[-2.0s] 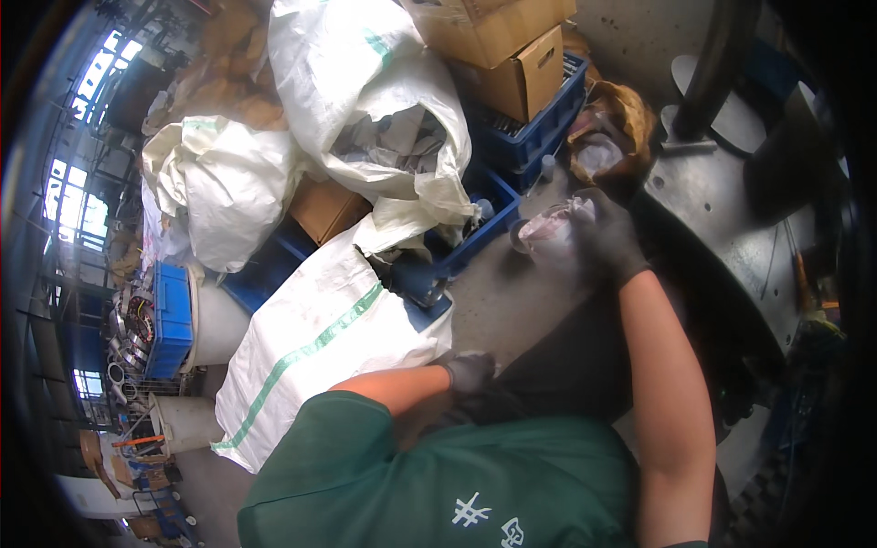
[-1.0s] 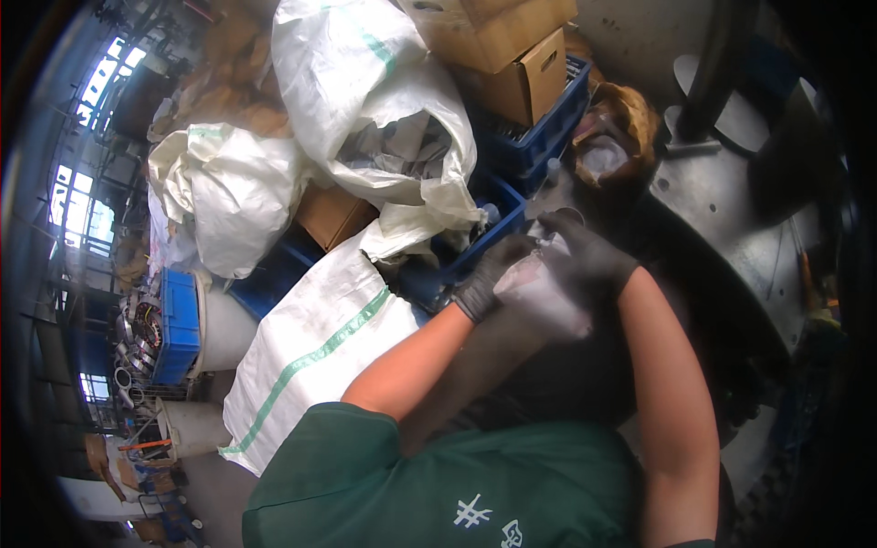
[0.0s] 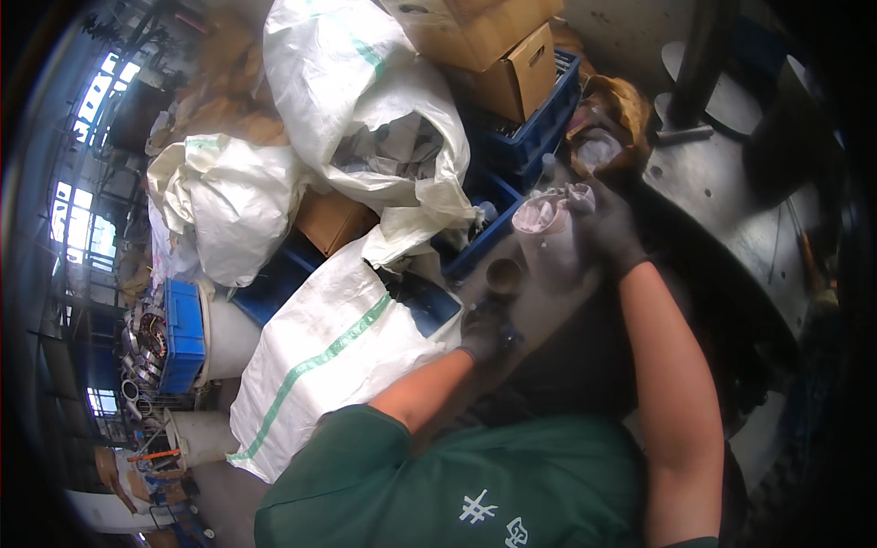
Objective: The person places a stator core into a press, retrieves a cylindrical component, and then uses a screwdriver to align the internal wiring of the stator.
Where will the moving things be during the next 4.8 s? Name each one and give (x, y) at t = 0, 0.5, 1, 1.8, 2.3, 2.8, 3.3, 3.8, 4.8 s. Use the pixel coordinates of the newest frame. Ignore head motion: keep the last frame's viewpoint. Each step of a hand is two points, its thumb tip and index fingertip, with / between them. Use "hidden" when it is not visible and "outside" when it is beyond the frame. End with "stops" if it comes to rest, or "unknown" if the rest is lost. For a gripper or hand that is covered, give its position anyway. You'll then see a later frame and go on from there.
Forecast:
bunch of crumpled white and blue wrapping paper: (551, 233) (557, 226) (544, 279) (543, 251) (549, 231) (557, 263) (543, 257) (556, 208) (568, 213)
white woven sack with green stripe: (332, 345) (332, 345) (332, 345) (358, 343) (322, 344) (322, 344) (322, 344) (320, 348) (329, 343)
left hand: (508, 336)/(499, 317) (503, 297)/(498, 285) (517, 257)/(514, 248) (391, 259)/(377, 233) (471, 319)/(474, 299) (496, 296)/(499, 288) (462, 274)/(458, 258) (408, 256)/(402, 246) (497, 291)/(493, 283)
right hand: (566, 197)/(567, 184) (577, 192)/(579, 185) (534, 245)/(535, 219) (547, 223)/(546, 192) (556, 195)/(558, 167) (543, 228)/(542, 194) (539, 228)/(539, 204) (564, 186)/(571, 166) (575, 182)/(584, 160)

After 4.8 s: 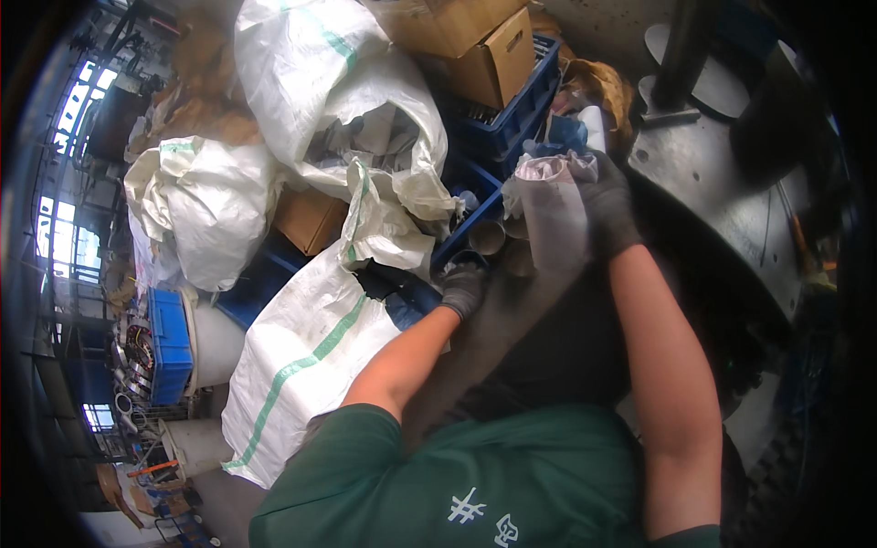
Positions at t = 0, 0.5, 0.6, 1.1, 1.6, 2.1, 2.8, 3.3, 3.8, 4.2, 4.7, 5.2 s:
bunch of crumpled white and blue wrapping paper: (554, 200) (532, 269) (539, 268) (540, 218) (529, 219) (541, 216) (541, 215) (546, 220) (539, 219) (542, 221) (538, 223) (549, 224)
steel cylindrical sleeve: hidden hidden hidden hidden hidden hidden (482, 336) (522, 297) (522, 297) hidden hidden hidden
steel cylindrical sleeve: hidden hidden hidden hidden hidden hidden hidden hidden hidden (473, 328) (473, 318) (472, 305)
blue wrapping scrap: hidden hidden hidden hidden hidden hidden (485, 338) (489, 321) (441, 322) (478, 326) (479, 340) (480, 301)
left hand: (483, 281)/(479, 273) (482, 236)/(487, 221) (503, 239)/(503, 221) (425, 304)/(413, 291) (434, 302)/(442, 280) (435, 305)/(440, 277) (481, 322)/(480, 308) (488, 287)/(487, 270) (429, 320)/(427, 300) (465, 309)/(472, 297) (471, 318)/(483, 300) (502, 349)/(505, 341)
right hand: (561, 168)/(569, 145) (513, 237)/(505, 220) (515, 246)/(507, 234) (534, 178)/(538, 162) (535, 178)/(537, 161) (547, 177)/(549, 164) stops

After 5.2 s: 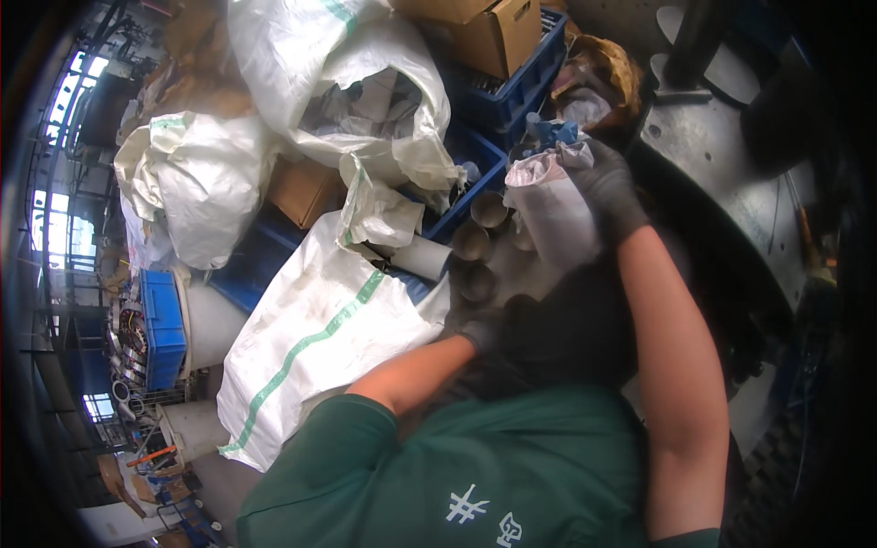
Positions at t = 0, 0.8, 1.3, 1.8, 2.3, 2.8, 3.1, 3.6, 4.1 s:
bunch of crumpled white and blue wrapping paper: (551, 196) (533, 200) (425, 149) (364, 88) (379, 106) hidden hidden hidden hidden
blue wrapping scrap: (478, 276) (477, 189) (378, 146) hidden hidden hidden hidden hidden hidden
left hand: (498, 325)/(501, 317) (508, 200)/(526, 190) (387, 127)/(410, 115) (362, 39)/(372, 44) (366, 93)/(357, 86) (424, 149)/(426, 140) (681, 210)/(681, 222) (648, 322)/(652, 310) (662, 316)/(663, 304)
right hand: (549, 152)/(550, 135) (538, 157)/(520, 162) (521, 164)/(507, 137) (507, 165)/(496, 137) (512, 165)/(502, 150) (612, 151)/(604, 136) (716, 339)/(714, 313) (729, 380)/(730, 368) (747, 368)/(744, 353)

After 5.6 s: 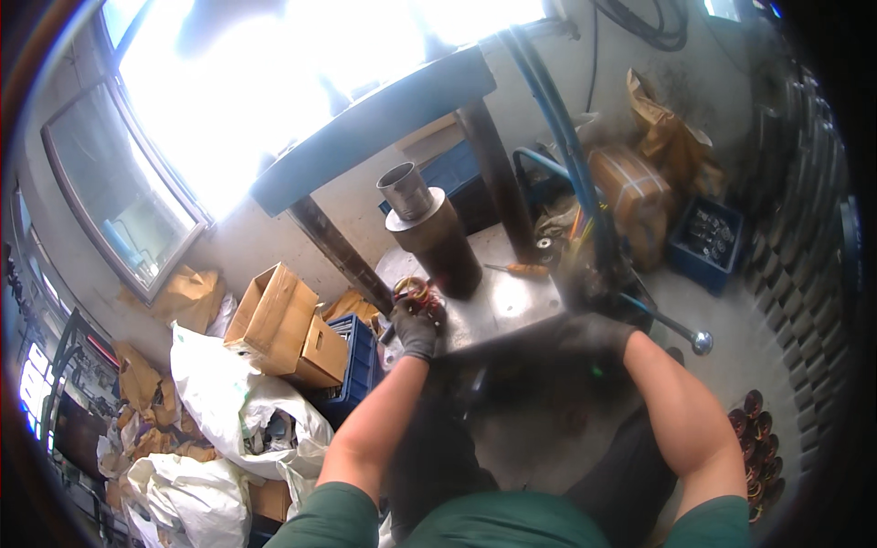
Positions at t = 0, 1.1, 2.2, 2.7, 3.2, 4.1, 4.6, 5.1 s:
copper-wound stator with colored leads: hidden (523, 320) (531, 336) (532, 349) (533, 356) (561, 337) (534, 344) (463, 318)
left hand: (413, 306)/(402, 295) (513, 344)/(507, 324) (518, 348)/(513, 328) (529, 351)/(519, 326) (533, 355)/(527, 322) (533, 357)/(525, 329) (544, 374)/(520, 315) (438, 319)/(478, 303)
right hand: (554, 346)/(548, 337) (516, 332)/(518, 306) (549, 315)/(537, 309) (525, 354)/(531, 324) (529, 330)/(526, 324) (573, 299)/(550, 311) (552, 303)/(534, 319) (536, 311)/(530, 296)

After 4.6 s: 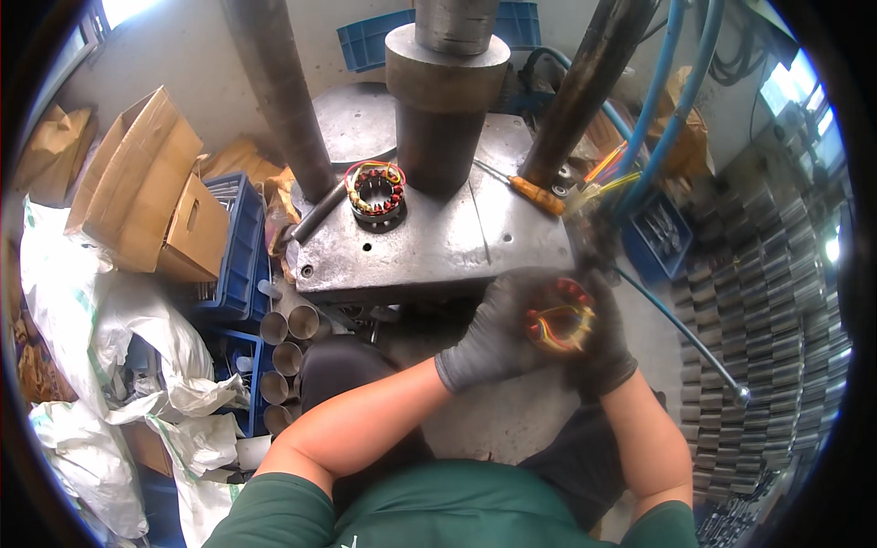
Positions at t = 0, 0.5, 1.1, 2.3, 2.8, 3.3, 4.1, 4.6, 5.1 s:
copper-wound stator with colored leads: (559, 315) (490, 255) (432, 220) (490, 249) (492, 249) (489, 248) (491, 250) (474, 243) (476, 253)
left hand: (570, 361)/(560, 275) (461, 246)/(508, 236) (380, 213)/(456, 201) (445, 241)/(517, 233) (448, 245)/(519, 241) (445, 235)/(514, 233) (440, 229)/(514, 234) (424, 234)/(501, 234) (427, 238)/(499, 240)
right hand: (593, 274)/(556, 279) (558, 268)/(555, 246) (504, 295)/(487, 272) (561, 298)/(556, 289) (542, 301)/(540, 289) (537, 303)/(538, 296) (539, 301)/(541, 296) (554, 294)/(555, 288) (558, 288)/(558, 282)

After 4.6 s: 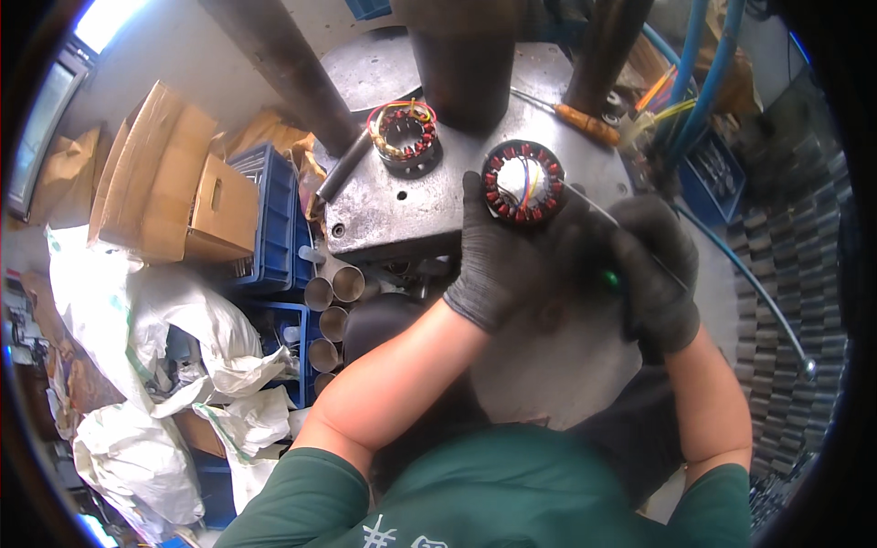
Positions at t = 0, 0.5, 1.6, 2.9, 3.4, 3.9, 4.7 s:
copper-wound stator with colored leads: (522, 182) (526, 194) (535, 197) (530, 192) (505, 175) (505, 179) (540, 178)
thin metal rod tool: (626, 234) (634, 233) (625, 246) (662, 239) (647, 251) (640, 253) (647, 208)
left hand: (464, 175)/(552, 170) (468, 180)/(551, 177) (475, 179)/(564, 182) (461, 175)/(567, 181) (447, 171)/(541, 158) (448, 172)/(544, 158) (552, 210)/(561, 167)
right hand: (619, 238)/(620, 231) (624, 231)/(624, 224) (620, 243)/(623, 243) (642, 226)/(646, 211) (635, 248)/(635, 233) (636, 256)/(634, 243) (640, 211)/(638, 195)

